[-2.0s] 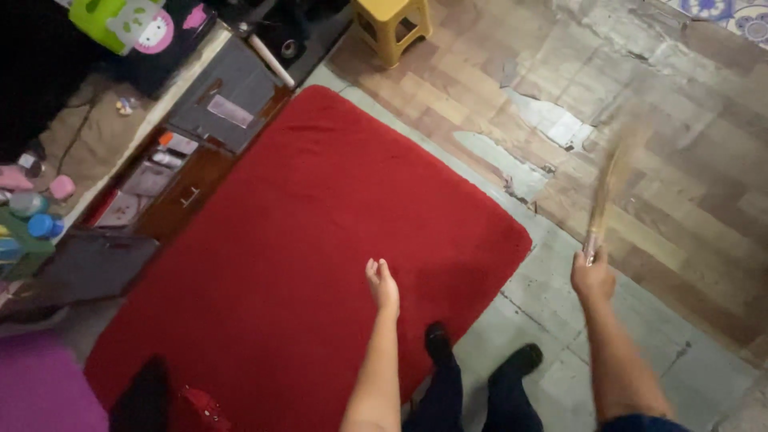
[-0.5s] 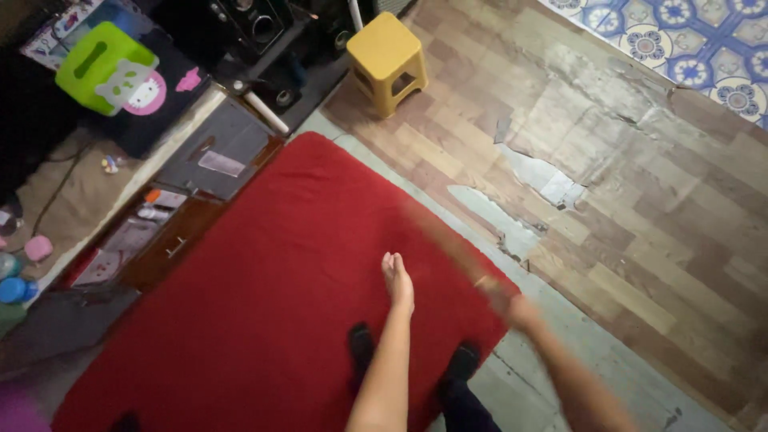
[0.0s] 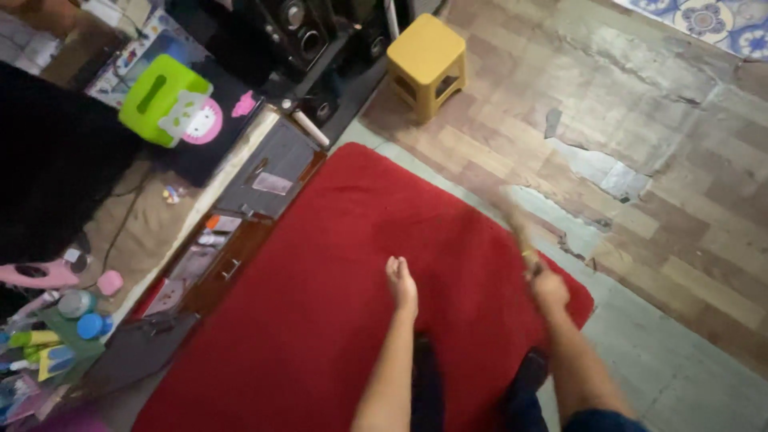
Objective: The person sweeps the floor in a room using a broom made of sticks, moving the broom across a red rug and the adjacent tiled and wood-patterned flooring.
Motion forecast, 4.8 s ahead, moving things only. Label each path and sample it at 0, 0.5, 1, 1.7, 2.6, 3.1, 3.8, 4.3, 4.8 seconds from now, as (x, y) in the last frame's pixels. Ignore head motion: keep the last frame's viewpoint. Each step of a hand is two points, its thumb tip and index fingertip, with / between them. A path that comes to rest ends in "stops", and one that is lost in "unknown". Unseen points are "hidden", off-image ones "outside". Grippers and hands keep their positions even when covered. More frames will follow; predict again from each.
stick broom: (520, 234) (391, 300) (392, 285) (443, 260) (628, 287) (488, 292) (438, 277) (386, 427) (402, 427)
left hand: (400, 259)/(393, 256) (367, 252)/(362, 250) (370, 242)/(365, 241) (430, 176)/(421, 178) (485, 157)/(479, 151) (488, 209)/(487, 200) (462, 264)/(465, 252) (464, 308)/(469, 297) (472, 321)/(480, 312)
right hand: (522, 269)/(531, 271) (422, 306)/(428, 301) (427, 296)/(436, 291) (479, 267)/(480, 267) (561, 305)/(585, 318) (450, 283)/(451, 282) (412, 297)/(411, 291) (391, 387)/(387, 382) (376, 382)/(375, 376)

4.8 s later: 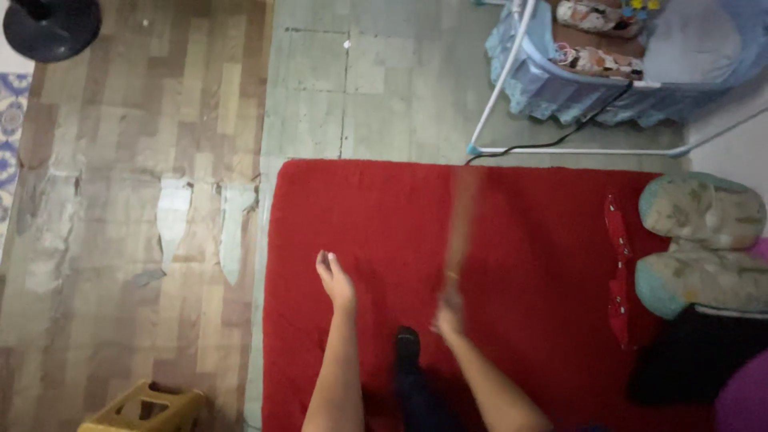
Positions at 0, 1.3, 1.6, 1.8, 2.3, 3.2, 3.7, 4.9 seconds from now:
stick broom: (457, 250) (277, 322) (487, 360) (479, 383) (509, 363) (567, 411) (523, 364) (421, 319)
left hand: (329, 256)/(322, 251) (315, 305)/(310, 294) (342, 311)/(336, 299) (361, 321)/(354, 310) (398, 328)/(388, 317) (434, 347)/(425, 334) (450, 345)/(440, 331) (461, 361)/(450, 343)
right hand: (440, 293)/(438, 296) (317, 361)/(320, 364) (458, 406)/(451, 410) (440, 401)/(434, 402) (467, 392)/(460, 390) (530, 408)/(523, 407) (500, 410)/(498, 401) (440, 392)/(436, 388)

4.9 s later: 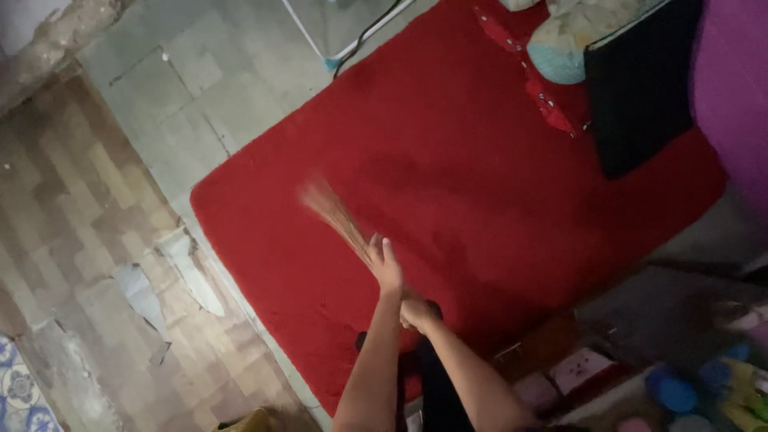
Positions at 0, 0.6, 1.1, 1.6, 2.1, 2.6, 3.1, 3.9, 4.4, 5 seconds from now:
stick broom: (350, 233) (320, 221) (453, 285) (359, 233) (223, 377) (242, 401) (343, 248) (199, 348) (227, 295) (226, 284)
left hand: (385, 242)/(377, 235) (334, 271)/(329, 266) (289, 290)/(288, 285) (266, 312)/(263, 310) (238, 335)/(237, 333) (231, 348)/(230, 347) (231, 352)/(232, 349) (232, 371)/(234, 373) (231, 355)/(231, 353) (234, 345)/(234, 344)
right hand: (405, 280)/(402, 279) (372, 250)/(371, 243) (413, 267)/(411, 276) (364, 280)/(366, 281) (288, 342)/(289, 339) (290, 373)/(289, 371) (337, 278)/(343, 288) (247, 335)/(246, 324) (242, 299)/(248, 293) (243, 289)/(252, 292)

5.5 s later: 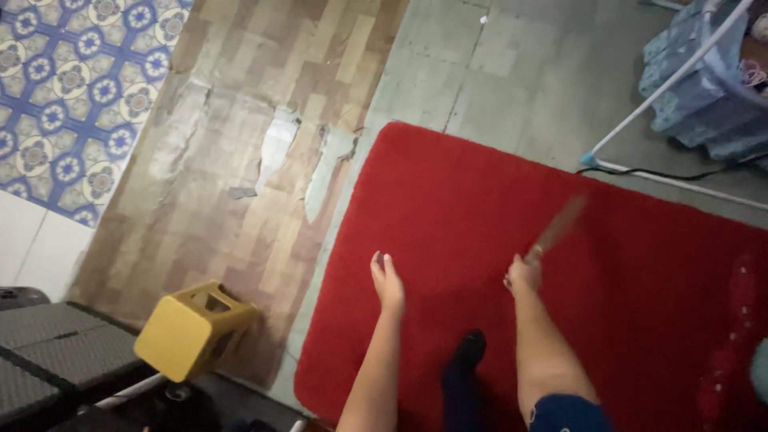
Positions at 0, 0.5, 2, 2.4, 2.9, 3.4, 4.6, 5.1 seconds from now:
stick broom: (551, 234) (474, 183) (668, 302) (428, 220) (544, 254) (545, 217) (393, 227) (342, 309)
left hand: (386, 256)/(379, 251) (433, 258)/(423, 253) (466, 228)/(452, 225) (474, 229)/(459, 224) (451, 236)/(438, 233) (421, 240)/(408, 238) (399, 251)/(389, 247) (361, 266)/(354, 261)
right hand: (507, 243)/(506, 248) (483, 238)/(485, 230) (613, 298)/(613, 303) (468, 274)/(463, 268) (518, 256)/(519, 249) (520, 244)/(522, 247) (430, 273)/(429, 267) (377, 311)/(384, 328)

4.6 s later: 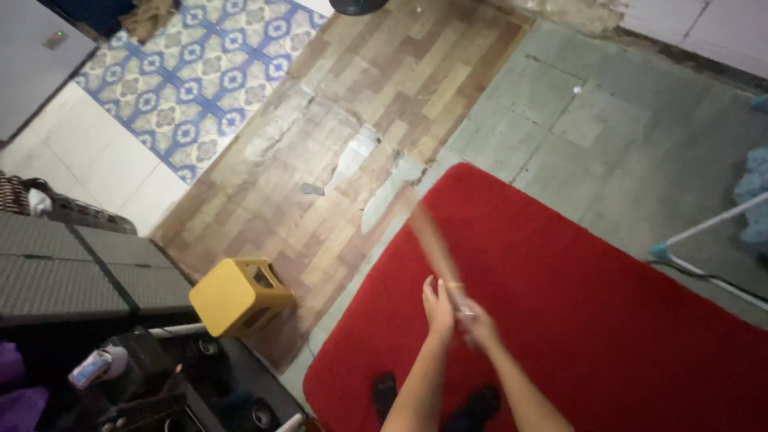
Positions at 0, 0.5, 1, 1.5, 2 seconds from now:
stick broom: (439, 258) (371, 318) (471, 333) (434, 277) (318, 275)
left hand: (440, 281)/(431, 275) (401, 284)/(395, 278) (360, 287)/(355, 282) (348, 278)/(344, 273) (343, 271)/(340, 266)
right hand: (462, 311)/(463, 305) (402, 330)/(404, 349) (437, 340)/(438, 343) (425, 323)/(433, 316) (361, 314)/(362, 310)

